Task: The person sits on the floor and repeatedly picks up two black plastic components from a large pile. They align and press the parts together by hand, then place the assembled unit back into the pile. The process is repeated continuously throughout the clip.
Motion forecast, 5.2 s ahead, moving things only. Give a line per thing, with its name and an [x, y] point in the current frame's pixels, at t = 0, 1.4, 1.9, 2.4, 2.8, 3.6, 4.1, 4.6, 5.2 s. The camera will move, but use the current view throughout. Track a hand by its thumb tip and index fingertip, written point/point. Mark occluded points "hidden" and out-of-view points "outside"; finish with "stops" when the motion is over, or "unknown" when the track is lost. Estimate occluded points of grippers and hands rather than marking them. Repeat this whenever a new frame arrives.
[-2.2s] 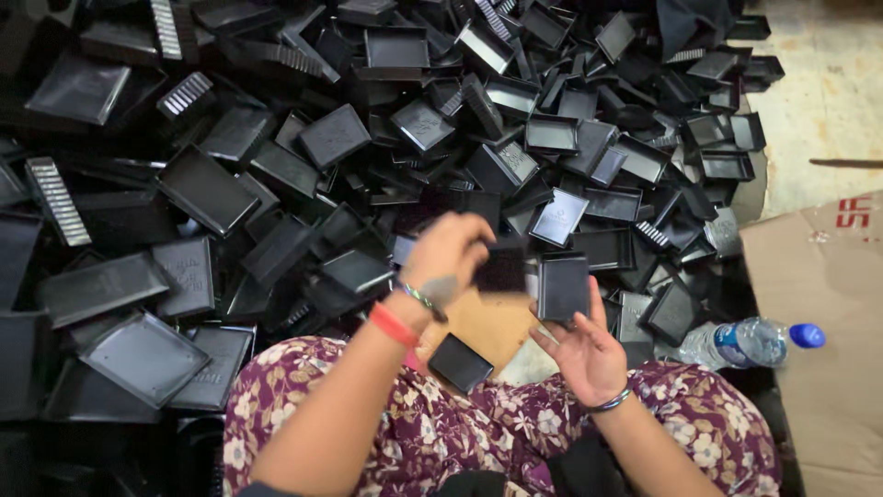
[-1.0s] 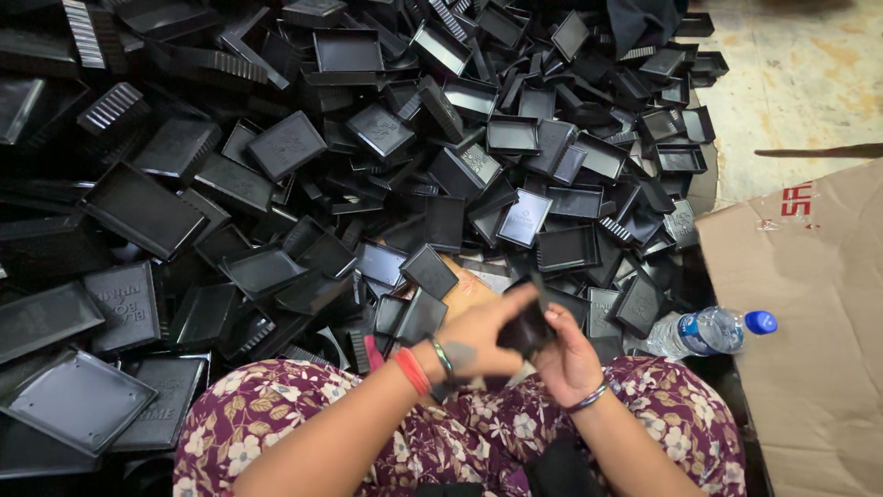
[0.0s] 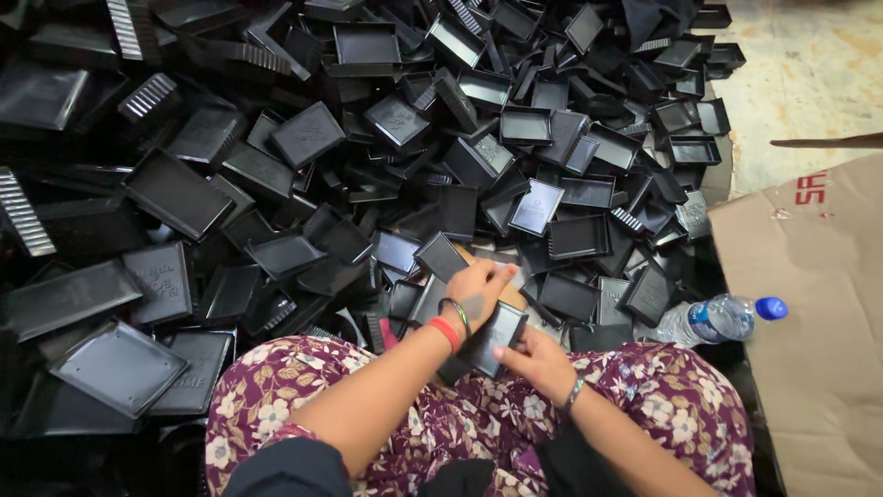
black plastic case half: hidden [502, 330] [500, 280] [510, 305] [506, 293] [559, 266] hidden hidden hidden
ribbed black plastic case half: hidden [538, 313] [551, 288] [530, 299] [522, 291] [567, 262] hidden hidden hidden
black plastic case half: hidden hidden hidden hidden hidden hidden hidden [596, 304] [552, 309]
left hand: [508, 263]/[493, 275] [511, 318]/[546, 291] [504, 284]/[514, 251] [520, 298]/[497, 266] [516, 289]/[490, 261] [488, 242]/[482, 254] [489, 296]/[488, 287] [448, 264]/[447, 256] [529, 278]/[516, 272]
right hand: [503, 349]/[496, 333] [512, 339]/[523, 288] [566, 299]/[559, 275] [541, 306]/[537, 279] [524, 323]/[528, 283] [593, 288]/[587, 293] [535, 313]/[565, 268] [607, 286]/[600, 285] [570, 288]/[552, 282]

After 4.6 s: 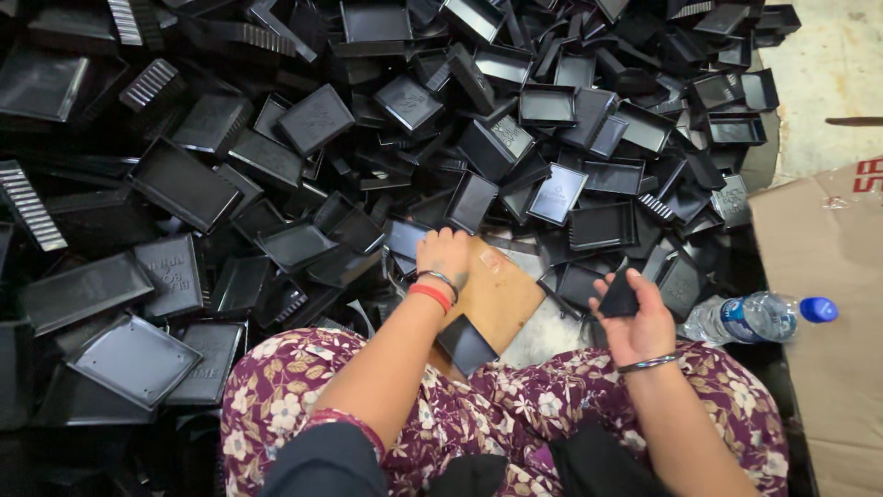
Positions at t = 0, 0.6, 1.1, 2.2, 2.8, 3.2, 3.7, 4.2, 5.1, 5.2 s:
black plastic case half: [620, 294] [572, 298] [557, 283] [555, 280] [539, 272] [712, 223] hidden hidden hidden hidden
ribbed black plastic case half: hidden [572, 245] [546, 278] [545, 288] [533, 274] [716, 229] hidden hidden hidden hidden
black plastic case half: hidden hidden hidden hidden hidden hidden hidden [433, 208] [542, 276] [542, 276]
left hand: [465, 249]/[464, 241] [549, 266]/[535, 259] [551, 308]/[546, 242] [541, 319]/[545, 244] [517, 251]/[515, 251] [503, 225]/[489, 223] [441, 236]/[435, 227] [467, 230]/[467, 212] [548, 265]/[536, 236] [553, 274]/[537, 239]
right hand: [632, 275]/[625, 274] [592, 277]/[573, 270] [558, 298]/[557, 262] [563, 295]/[549, 270] [550, 290]/[544, 277] [743, 271]/[711, 262] [580, 276]/[577, 266] [552, 287]/[553, 270] [566, 287]/[570, 274] [567, 291]/[573, 275]

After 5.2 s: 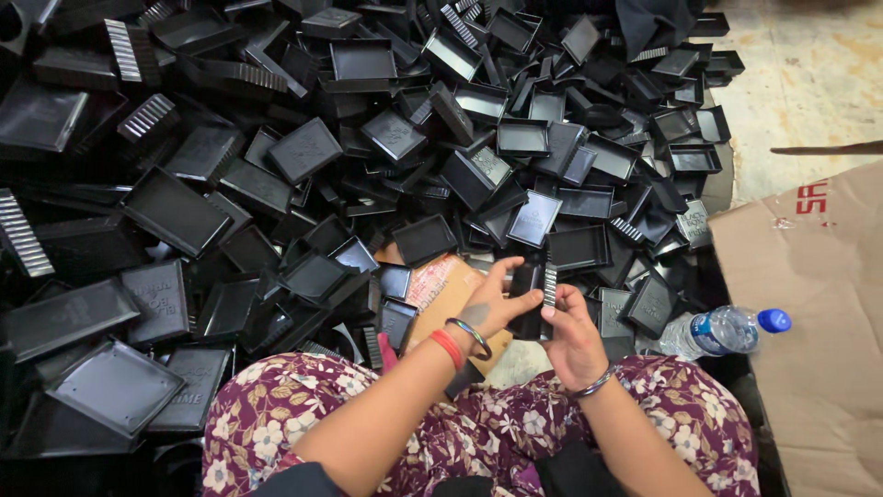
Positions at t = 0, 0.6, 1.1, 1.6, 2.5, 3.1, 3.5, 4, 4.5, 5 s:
ribbed black plastic case half: [546, 293] [540, 286] [518, 306] hidden hidden hidden hidden hidden hidden hidden
ribbed black plastic case half: hidden hidden hidden hidden [574, 307] [578, 306] [570, 314] [566, 295] [556, 288] [538, 301]
black plastic case half: hidden hidden hidden hidden hidden [533, 277] [535, 272] [538, 287] [545, 290] [534, 300]
left hand: [534, 296]/[518, 263] [525, 284]/[500, 256] [519, 267]/[497, 274] [389, 251]/[371, 242] [560, 328]/[565, 285] [521, 285]/[533, 253] [542, 291]/[521, 279] [550, 299]/[525, 274] [554, 303]/[521, 266] [528, 257]/[508, 278]
right hand: [548, 312]/[553, 296] [530, 322]/[543, 273] [529, 321]/[520, 313] [779, 297]/[767, 260] [571, 312]/[565, 270] [591, 309]/[570, 268] [593, 317]/[557, 276] [575, 302]/[571, 272] [556, 318]/[562, 269] [547, 314]/[539, 315]

